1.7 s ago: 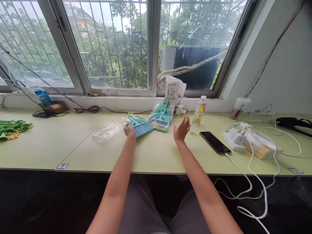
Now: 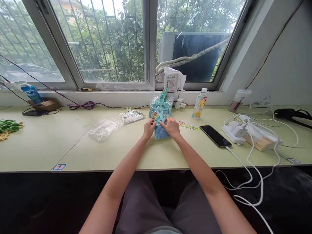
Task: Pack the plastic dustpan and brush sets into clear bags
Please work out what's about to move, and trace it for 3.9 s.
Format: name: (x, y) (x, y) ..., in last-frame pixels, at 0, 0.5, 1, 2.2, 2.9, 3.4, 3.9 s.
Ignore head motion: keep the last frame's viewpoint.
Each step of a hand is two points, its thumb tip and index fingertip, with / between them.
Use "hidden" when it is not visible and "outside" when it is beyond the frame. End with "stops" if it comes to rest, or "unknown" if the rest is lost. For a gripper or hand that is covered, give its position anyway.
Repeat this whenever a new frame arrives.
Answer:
teal hand brush with blue bristles: (160, 127) (150, 124) (148, 130) (155, 130) (156, 132) stops
teal plastic dustpan: (161, 129) (151, 126) (149, 131) (156, 131) stops
left hand: (156, 122)/(158, 120) (142, 120)/(143, 119) (138, 125)/(138, 124) (144, 125)/(145, 124) (146, 126)/(147, 125) (145, 126)/(147, 125) (148, 127)/(149, 126)
right hand: (161, 121)/(164, 123) (170, 121)/(165, 120) (160, 119)/(157, 117) (164, 117)/(164, 112) (165, 117)/(161, 114) (159, 118)/(159, 114) (161, 116)/(161, 112)

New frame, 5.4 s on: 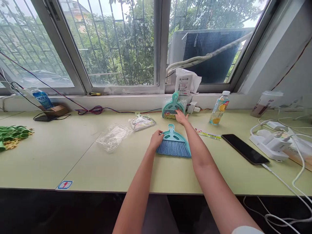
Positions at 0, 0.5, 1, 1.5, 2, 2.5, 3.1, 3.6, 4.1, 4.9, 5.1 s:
teal hand brush with blue bristles: (173, 143) (173, 143) (172, 141) (170, 137) (172, 139) (173, 138) (174, 139) (175, 135) (191, 130) (196, 139) (188, 135)
teal plastic dustpan: (175, 144) (175, 145) (174, 142) (172, 139) (173, 140) (174, 139) (176, 140) (175, 138) (162, 135) (164, 137) (170, 138)
left hand: (162, 135)/(164, 134) (162, 135)/(163, 134) (160, 134)/(162, 131) (159, 133)/(159, 131) (160, 134)/(161, 132) (161, 133)/(163, 131) (162, 133)/(165, 132) (167, 129)/(168, 130) (152, 129)/(154, 131) (153, 132)/(153, 134) (158, 134)/(158, 138)
right hand: (177, 114)/(175, 110) (177, 114)/(176, 110) (175, 121)/(175, 123) (177, 119)/(174, 119) (178, 107)/(183, 104) (182, 107)/(189, 104) (178, 118)/(180, 120) (174, 129)/(176, 130) (194, 122)/(191, 126) (190, 132)/(191, 132) (186, 130)/(186, 129)

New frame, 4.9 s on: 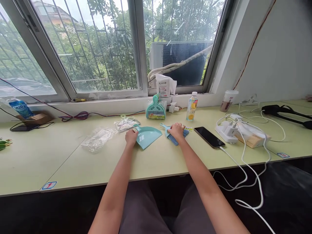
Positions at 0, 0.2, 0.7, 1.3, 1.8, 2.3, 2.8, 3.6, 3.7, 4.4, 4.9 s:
teal hand brush with blue bristles: (175, 135) (167, 132) (162, 136) (163, 136) (162, 131) (149, 126) (145, 127) (149, 127) stops
teal plastic dustpan: (147, 136) (152, 136) (162, 138) (163, 137) (162, 133) (149, 128) (145, 129) (149, 129) stops
colorful paper label strip: (189, 129) (189, 129) (189, 129) (189, 129) (189, 129) (186, 129) (163, 131) (160, 129) (161, 129) (166, 123) (152, 128)
left hand: (137, 132)/(137, 134) (141, 134)/(141, 137) (146, 136)/(151, 130) (149, 136)/(153, 137) (153, 127)/(148, 119) (146, 130)/(145, 126) (141, 127)/(139, 125) (148, 129)/(144, 126) (150, 130)/(144, 126) (147, 132)/(143, 129) (150, 129)/(146, 128)
right hand: (169, 129)/(170, 129) (165, 127)/(166, 127) (156, 134)/(156, 134) (157, 135)/(157, 134) (159, 127)/(160, 125) (171, 128)/(175, 125) (162, 132)/(163, 129) (151, 130)/(151, 123) (152, 129)/(152, 122) (165, 123)/(165, 125) (150, 131)/(150, 128)

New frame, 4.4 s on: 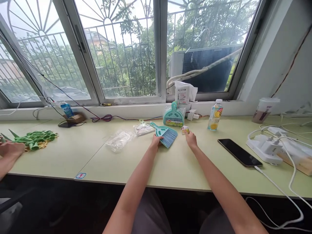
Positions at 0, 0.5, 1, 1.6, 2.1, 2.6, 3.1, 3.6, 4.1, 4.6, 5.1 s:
teal hand brush with blue bristles: (165, 135) (165, 135) (167, 135) (168, 135) (166, 132) (165, 131) (165, 129) (172, 130) (175, 131) (184, 127) (179, 131)
teal plastic dustpan: (166, 136) (166, 137) (167, 137) (169, 137) (167, 134) (166, 133) (166, 131) (172, 131) (175, 133) (185, 129) (179, 133)
colorful paper label strip: (185, 131) (170, 135) (171, 132) (172, 133) (173, 137) (172, 133) (173, 132) (177, 131) (179, 132) (188, 131) (184, 133)
clear plastic bag: (119, 141) (119, 141) (119, 141) (119, 141) (119, 141) (119, 141) (119, 141) (119, 141) (124, 140) (155, 133) (162, 136)
left hand: (164, 137)/(160, 134) (168, 135)/(163, 134) (169, 136)/(165, 134) (169, 136)/(166, 133) (169, 138)/(162, 132) (168, 133)/(163, 131) (167, 136)/(161, 130) (155, 132)/(157, 130) (135, 137)/(136, 132) (147, 136)/(153, 136) (165, 144)/(170, 142)
right hand: (184, 131)/(183, 133) (167, 137)/(168, 134) (172, 134)/(173, 130) (172, 136)/(175, 130) (172, 140)/(175, 133) (172, 137)/(172, 132) (175, 134)/(178, 130) (176, 134)/(177, 132) (178, 135)/(180, 133) (185, 133)/(187, 130) (182, 135)/(184, 133)

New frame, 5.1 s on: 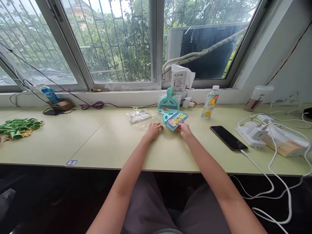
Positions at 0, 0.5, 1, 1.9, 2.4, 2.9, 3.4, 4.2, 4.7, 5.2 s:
teal hand brush with blue bristles: (173, 118) (165, 123) (163, 119) (163, 113) (166, 112) (166, 112) (164, 113) (164, 114) (161, 118) (166, 121)
teal plastic dustpan: (173, 120) (165, 125) (163, 121) (164, 115) (166, 114) (167, 114) (165, 115) (164, 116) (162, 120) (166, 123)
colorful paper label strip: (177, 120) (170, 122) (169, 120) (169, 116) (172, 115) (171, 115) (170, 117) (168, 118) (164, 120) (168, 126)
clear plastic bag: (155, 124) (140, 116) (148, 112) (158, 109) (165, 110) (168, 111) (166, 115) (166, 117) (163, 119) (167, 123)
left hand: (159, 131)/(163, 129) (145, 128)/(148, 123) (147, 123)/(151, 114) (155, 117)/(156, 115) (166, 123)/(167, 120) (172, 130)/(174, 126) (168, 125)/(168, 122) (163, 124)/(162, 120) (156, 123)/(158, 122) (161, 129)/(164, 131)
right hand: (175, 123)/(177, 121) (171, 126)/(171, 123) (168, 123)/(170, 120) (169, 120)/(170, 117) (170, 119)/(172, 117) (171, 118)/(172, 116) (169, 120)/(171, 118) (172, 120)/(172, 121) (178, 117)/(177, 117) (178, 120)/(179, 116)

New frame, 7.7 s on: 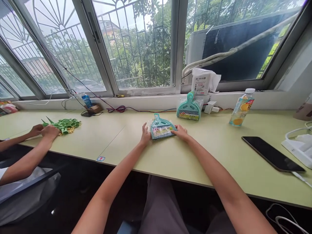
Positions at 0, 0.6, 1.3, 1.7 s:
teal hand brush with blue bristles: (161, 127) (157, 125) (148, 117) (149, 117)
teal plastic dustpan: (161, 129) (158, 127) (148, 118) (149, 118)
colorful paper label strip: (162, 131) (159, 128) (148, 119) (150, 120)
clear plastic bag: (161, 129) (158, 126) (148, 118) (149, 118)
bagged white dustpan and brush set: (154, 132) (153, 129) (146, 121) (147, 121)
left hand: (150, 133)/(147, 124) (158, 137)/(164, 132) (169, 117)/(167, 113) (181, 125)/(179, 122)
right hand: (171, 132)/(173, 129) (171, 127)/(173, 125) (180, 129)/(178, 131) (198, 122)/(201, 118)

